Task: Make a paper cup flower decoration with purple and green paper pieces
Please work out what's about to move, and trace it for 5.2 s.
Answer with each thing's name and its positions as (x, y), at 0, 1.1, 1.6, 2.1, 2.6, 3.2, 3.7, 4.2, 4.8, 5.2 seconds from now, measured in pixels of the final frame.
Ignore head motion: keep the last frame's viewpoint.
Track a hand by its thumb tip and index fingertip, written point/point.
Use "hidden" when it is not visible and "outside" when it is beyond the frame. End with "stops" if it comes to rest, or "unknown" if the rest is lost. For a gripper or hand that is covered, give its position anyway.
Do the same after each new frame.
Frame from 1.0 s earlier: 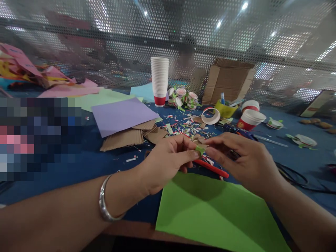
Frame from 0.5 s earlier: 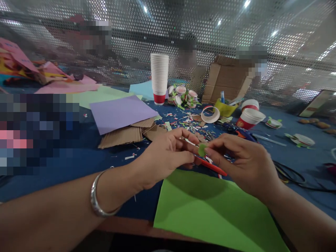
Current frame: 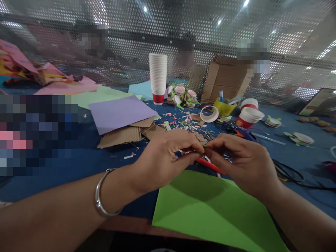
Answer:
small green paper cutouts: (204, 150) (202, 153) (201, 156) (203, 153) (212, 166) (207, 152) (201, 153) (200, 152) (197, 156) (196, 151)
left hand: (202, 153)/(203, 156) (206, 159)/(197, 156) (198, 160)/(197, 161) (205, 159)/(199, 163) (215, 169)/(208, 172) (210, 150)/(206, 157) (211, 150)/(202, 153) (205, 151)/(201, 151) (199, 161)/(198, 159) (198, 152)/(195, 155)
right hand: (207, 151)/(205, 154) (205, 156)/(206, 165) (205, 159)/(207, 167) (206, 157)/(208, 165) (212, 167)/(218, 181) (211, 158)/(212, 166) (203, 161)/(203, 163) (202, 160)/(203, 162) (204, 158)/(203, 164) (202, 155)/(201, 157)

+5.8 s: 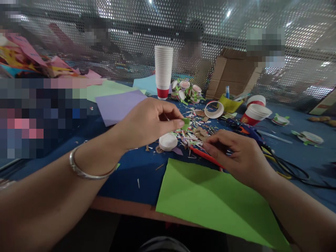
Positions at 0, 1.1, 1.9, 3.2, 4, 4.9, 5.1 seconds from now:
small green paper cutouts: (185, 124) (158, 159) (157, 158) (157, 158) (157, 158) hidden hidden
red-orange marker pen: (206, 157) (206, 157) (206, 157) (226, 147) (201, 144) (221, 123) (221, 124)
white paper cup bottom: (168, 142) (168, 142) (167, 142) (190, 159) stops
left hand: (189, 126)/(184, 128) (157, 156)/(156, 159) (164, 144)/(162, 135) (169, 125)/(173, 125) (171, 137)/(169, 137) (187, 151)/(194, 153) (192, 176)/(198, 163)
right hand: (204, 147)/(204, 149) (197, 154)/(201, 153) (202, 146)/(202, 145) (220, 134)/(210, 138) (210, 140)/(205, 134) (212, 132)/(212, 129) (212, 132)/(212, 130)

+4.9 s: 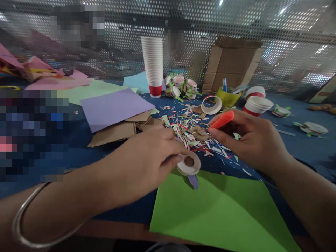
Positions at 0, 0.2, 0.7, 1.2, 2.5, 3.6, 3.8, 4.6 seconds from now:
red-orange marker pen: (221, 121) (222, 122) (226, 125) (224, 127) (208, 143) (215, 144) (215, 144) (216, 148)
left hand: (183, 156)/(192, 157) (191, 184)/(197, 169) (189, 197)/(195, 168) (184, 191)/(192, 167) (173, 201)/(185, 171) (181, 204)/(188, 166) (180, 206)/(188, 166) unknown
right hand: (211, 132)/(211, 128) (211, 132)/(211, 129) (209, 137)/(209, 132) (207, 138)/(206, 137) (194, 154)/(192, 151) (199, 153)/(197, 152) (198, 154)/(196, 155) (199, 158)/(197, 156)

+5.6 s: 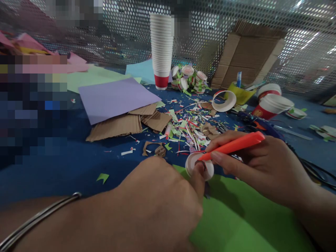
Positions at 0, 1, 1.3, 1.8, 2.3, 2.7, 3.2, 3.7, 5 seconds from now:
red-orange marker pen: (232, 146) (229, 148) (254, 142) (259, 163) (243, 174) (237, 173) (239, 176) (245, 176) (248, 162)
left hand: (191, 207)/(199, 183) (200, 223)/(193, 189) (235, 195)/(194, 189) (239, 137)/(206, 167) unknown
right hand: (211, 154)/(209, 157) (209, 158)/(207, 162) (223, 150)/(225, 158) (225, 167)/(224, 173) (218, 169)/(212, 171) (215, 168)/(206, 168) (218, 172)/(214, 179) (218, 173)/(212, 178) (225, 166)/(222, 171)

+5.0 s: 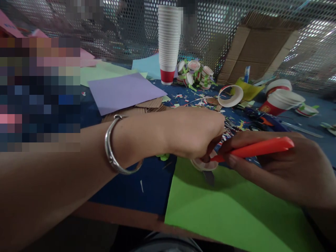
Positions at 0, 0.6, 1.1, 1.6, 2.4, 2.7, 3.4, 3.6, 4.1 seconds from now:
red-orange marker pen: (253, 150) (253, 152) (247, 152) (255, 149) (305, 96) (313, 96) (291, 107) (285, 110) (265, 121)
left hand: (211, 159)/(203, 158) (206, 157)/(202, 158) (201, 153)/(203, 157) (202, 152)/(203, 156) (216, 151)/(205, 157) (229, 149)/(224, 149) (206, 138)/(215, 142) (211, 142)/(211, 149) (212, 155)/(204, 154)
right hand: (230, 154)/(227, 159) (229, 157)/(225, 159) (222, 157)/(224, 163) (223, 155)/(224, 154) (287, 97)/(295, 107) (288, 94)/(290, 102) unknown

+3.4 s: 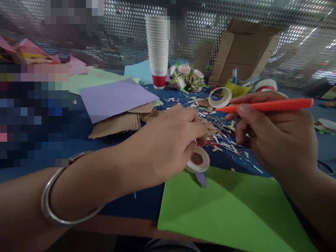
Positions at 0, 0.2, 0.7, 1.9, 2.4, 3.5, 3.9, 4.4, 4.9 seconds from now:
small green paper cutouts: (155, 161) (155, 161) (155, 161) (155, 161) (155, 161) (158, 154) (178, 135) (170, 151) hidden
red-orange marker pen: (267, 109) (262, 112) (247, 123) (235, 128) (234, 130) (212, 134) (212, 134) (213, 135) (254, 134)
small brown cardboard disc: (196, 159) (198, 159) (199, 160) (172, 142) (172, 142) (172, 142) hidden hidden hidden
left hand: (195, 141)/(204, 144) (200, 145)/(202, 151) (202, 157)/(195, 156) (168, 126)/(170, 129) (156, 134)/(156, 137) (151, 145)/(151, 151) (171, 137)/(166, 137) (169, 146)/(176, 144) (194, 175)/(193, 138)

